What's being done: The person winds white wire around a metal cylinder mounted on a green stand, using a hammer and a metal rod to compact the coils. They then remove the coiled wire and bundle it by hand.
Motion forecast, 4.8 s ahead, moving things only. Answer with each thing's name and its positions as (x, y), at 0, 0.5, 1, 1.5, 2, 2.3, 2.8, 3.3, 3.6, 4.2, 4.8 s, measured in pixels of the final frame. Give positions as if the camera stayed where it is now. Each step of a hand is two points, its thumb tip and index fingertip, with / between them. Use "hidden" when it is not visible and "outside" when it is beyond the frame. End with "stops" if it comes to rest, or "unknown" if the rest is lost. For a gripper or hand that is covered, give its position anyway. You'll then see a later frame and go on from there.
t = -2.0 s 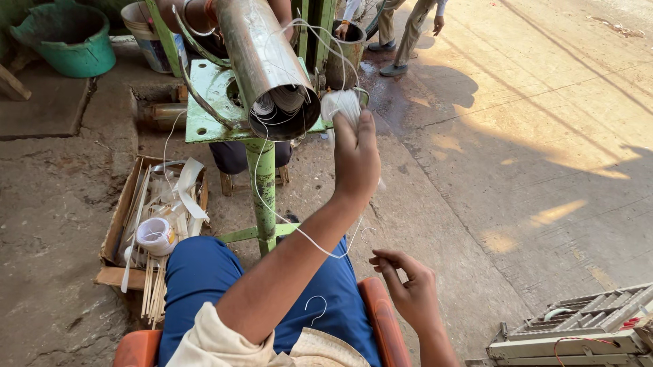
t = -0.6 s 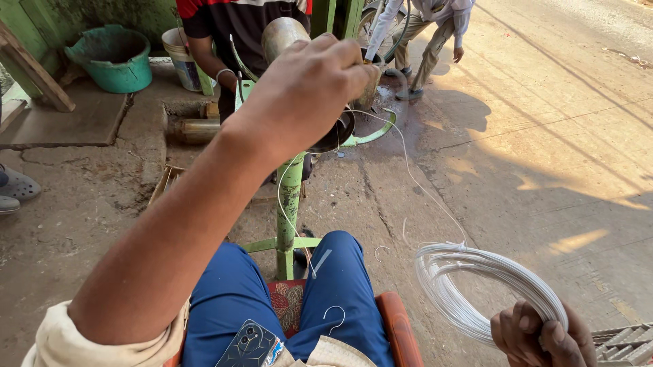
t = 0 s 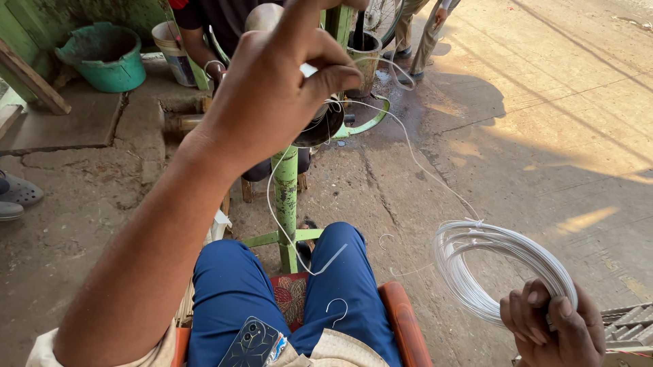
large white wire coil: (504, 275) (519, 259) (508, 91) (350, 152) (354, 161) stops
small white wire coil: hidden hidden hidden hidden hidden hidden (404, 130) (389, 207) (369, 259) (334, 275) (308, 299)
right hand: (566, 300)/(534, 296) (577, 274)/(545, 272) (497, 102)/(488, 111) (354, 144)/(358, 145) (399, 177)/(395, 171) (346, 137)/(358, 120) (375, 107)/(365, 95) (430, 194)/(415, 176) (424, 269)/(406, 246) (333, 337)/(336, 310) (349, 333)/(352, 322)

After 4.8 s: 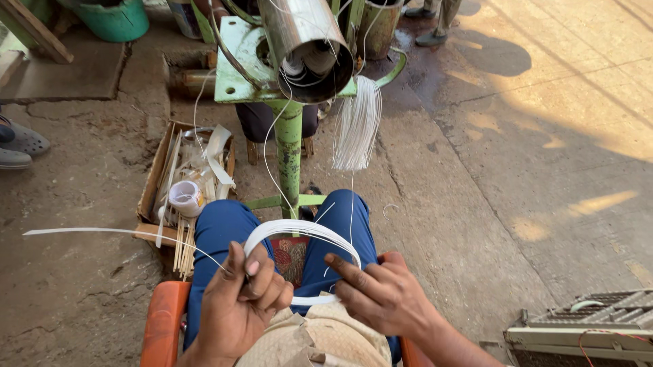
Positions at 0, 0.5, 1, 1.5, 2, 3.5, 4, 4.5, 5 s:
small white wire coil: (302, 261) (307, 259) (315, 260) (329, 261) (394, 240) (318, 214) (341, 207) (346, 207) (339, 220)
left hand: (230, 246)/(254, 276) (230, 246)/(253, 279) (245, 248)/(268, 281) (300, 270)/(315, 297) (274, 239)/(303, 242) (292, 220)/(330, 180) (336, 211)/(359, 177) (336, 179)/(352, 181) (308, 179)/(339, 201)
right hand: (342, 296)/(345, 286) (344, 293)/(346, 287) (347, 291)/(352, 289) (335, 260)/(332, 217) (408, 222)/(400, 199) (340, 250)/(350, 194) (326, 248)/(340, 219) (325, 242)/(338, 229) (327, 241)/(344, 233)

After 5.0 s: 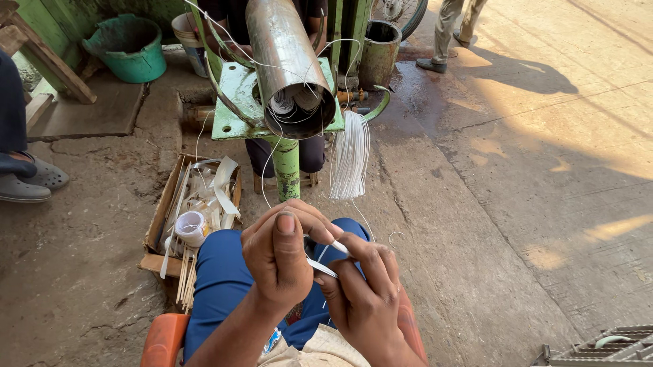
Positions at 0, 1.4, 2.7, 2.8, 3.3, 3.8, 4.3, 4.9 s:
small white wire coil: (322, 253) (314, 227) (325, 240) (325, 241) (329, 234) (330, 236) (324, 237) (344, 261)
left hand: (286, 214)/(320, 235) (274, 216)/(320, 211) (301, 217)/(332, 211) (296, 215)/(328, 213) (294, 211)/(327, 204) (286, 217)/(313, 235) (277, 211)/(308, 221) (331, 255)/(351, 261)
right hand: (314, 273)/(332, 265) (313, 272)/(335, 270) (342, 231)/(342, 222) (342, 235)/(341, 231) (357, 231)/(351, 237) (356, 238)/(357, 240) (363, 244)/(356, 250) (361, 232)/(355, 244)

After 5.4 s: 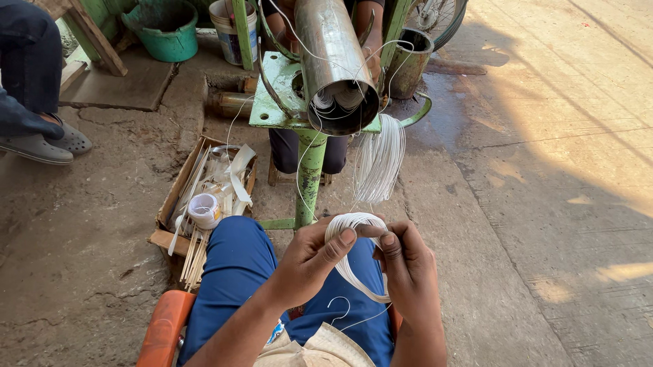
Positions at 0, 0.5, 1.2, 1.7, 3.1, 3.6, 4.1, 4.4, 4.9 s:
small white wire coil: (359, 251) (332, 219) (336, 224) stops
left hand: (348, 233)/(373, 228) (323, 196)/(354, 187) (335, 214)/(358, 190) stops
right hand: (384, 231)/(377, 236) (323, 261)/(364, 200) (336, 269)/(365, 200) stops

